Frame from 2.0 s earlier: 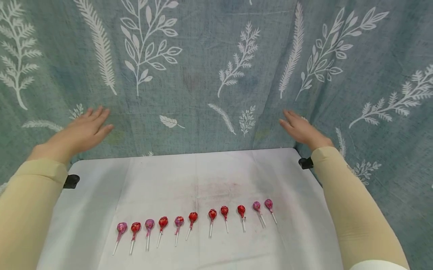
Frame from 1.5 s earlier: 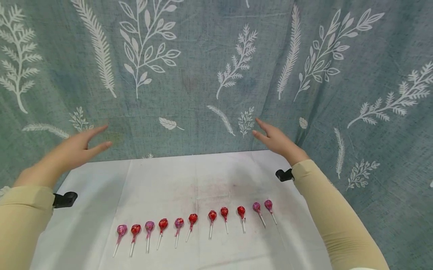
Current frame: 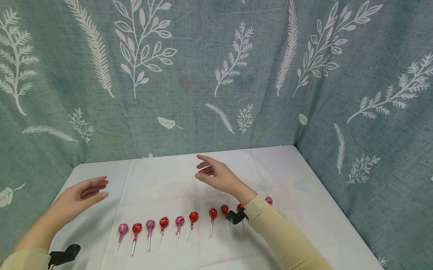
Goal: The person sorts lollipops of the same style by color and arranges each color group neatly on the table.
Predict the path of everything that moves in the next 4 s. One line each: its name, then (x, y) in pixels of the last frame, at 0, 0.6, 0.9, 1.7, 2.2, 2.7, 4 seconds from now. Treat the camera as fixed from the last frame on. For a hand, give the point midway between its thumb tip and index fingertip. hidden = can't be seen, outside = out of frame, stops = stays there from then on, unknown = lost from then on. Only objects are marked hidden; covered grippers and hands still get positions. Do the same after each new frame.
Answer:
pink lollipop: (122, 231) (122, 231) (122, 231) (123, 231) (123, 231) (124, 231) (141, 175)
left hand: (100, 185) (106, 201) (108, 208) (116, 226) (118, 226) (119, 227) (136, 172)
right hand: (188, 165) (161, 196) (155, 205) (145, 220) (139, 223) stops

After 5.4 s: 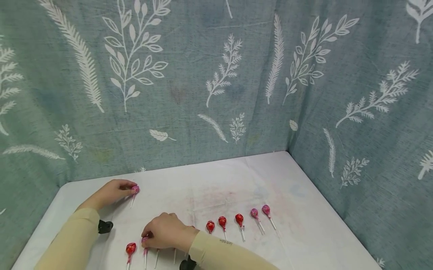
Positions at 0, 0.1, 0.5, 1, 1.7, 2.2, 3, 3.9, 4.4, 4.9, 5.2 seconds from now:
pink lollipop: (145, 243) (145, 238) (151, 210) (152, 192) stops
left hand: (130, 188) (130, 188) (130, 189) (130, 188) (130, 188) (129, 188) (124, 184) (154, 192) (159, 205) (162, 219) (165, 226)
right hand: (134, 241) (135, 236) (140, 208) (142, 190) (144, 184) (143, 186) (146, 181) (189, 183) (216, 190) (235, 197) (244, 200)

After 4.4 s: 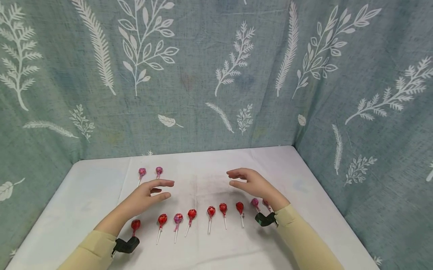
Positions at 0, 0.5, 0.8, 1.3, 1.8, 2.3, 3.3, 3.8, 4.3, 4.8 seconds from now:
pink lollipop with red patches: (178, 220) (178, 220) (178, 220) (179, 219) (179, 219) (180, 219) (179, 184) (176, 171) stops
left hand: (164, 189) (167, 201) (170, 208) (175, 218) (175, 218) (175, 218) (174, 185) (171, 170) stops
right hand: (220, 178) (238, 187) (246, 190) (248, 196) (246, 199) (245, 201) stops

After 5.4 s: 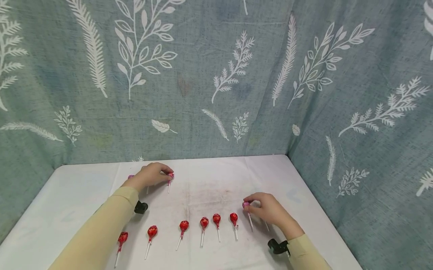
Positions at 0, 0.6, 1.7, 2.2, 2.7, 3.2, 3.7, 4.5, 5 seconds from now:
pink lollipop: (246, 206) (215, 173) (190, 174) stops
right hand: (235, 203) (205, 171) (180, 171) (180, 173) (179, 172) (180, 171) (182, 170) (204, 175) (222, 181)

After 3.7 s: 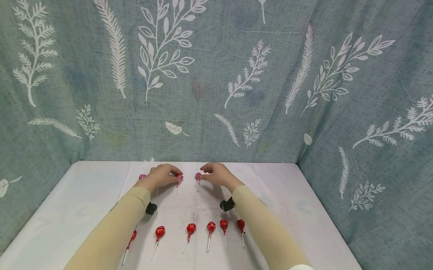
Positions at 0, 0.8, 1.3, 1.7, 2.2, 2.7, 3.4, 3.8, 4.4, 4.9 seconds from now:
pink lollipop: (270, 219) (270, 219) (270, 219) (270, 219) (270, 219) (270, 219) (270, 220) (270, 220) (269, 219) (261, 207)
right hand: (193, 173) (214, 178) (232, 185) (244, 192) (252, 202) (258, 210) (260, 216) (259, 216) (258, 215) (251, 203)

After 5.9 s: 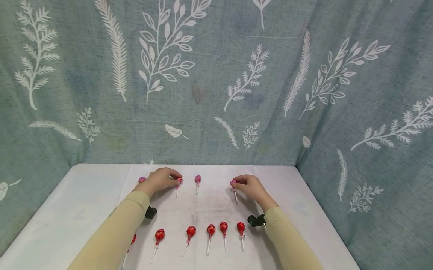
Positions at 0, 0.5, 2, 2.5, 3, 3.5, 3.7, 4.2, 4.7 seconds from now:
pink lollipop: (233, 184) (224, 180) (212, 180) stops
left hand: (174, 180) (174, 180) (174, 180) (173, 180) (171, 178) (163, 182) (158, 184) (143, 194) (126, 211)
right hand: (224, 183) (215, 177) (204, 177) (205, 176) (205, 174) (202, 181) (201, 184) (191, 195) (176, 209)

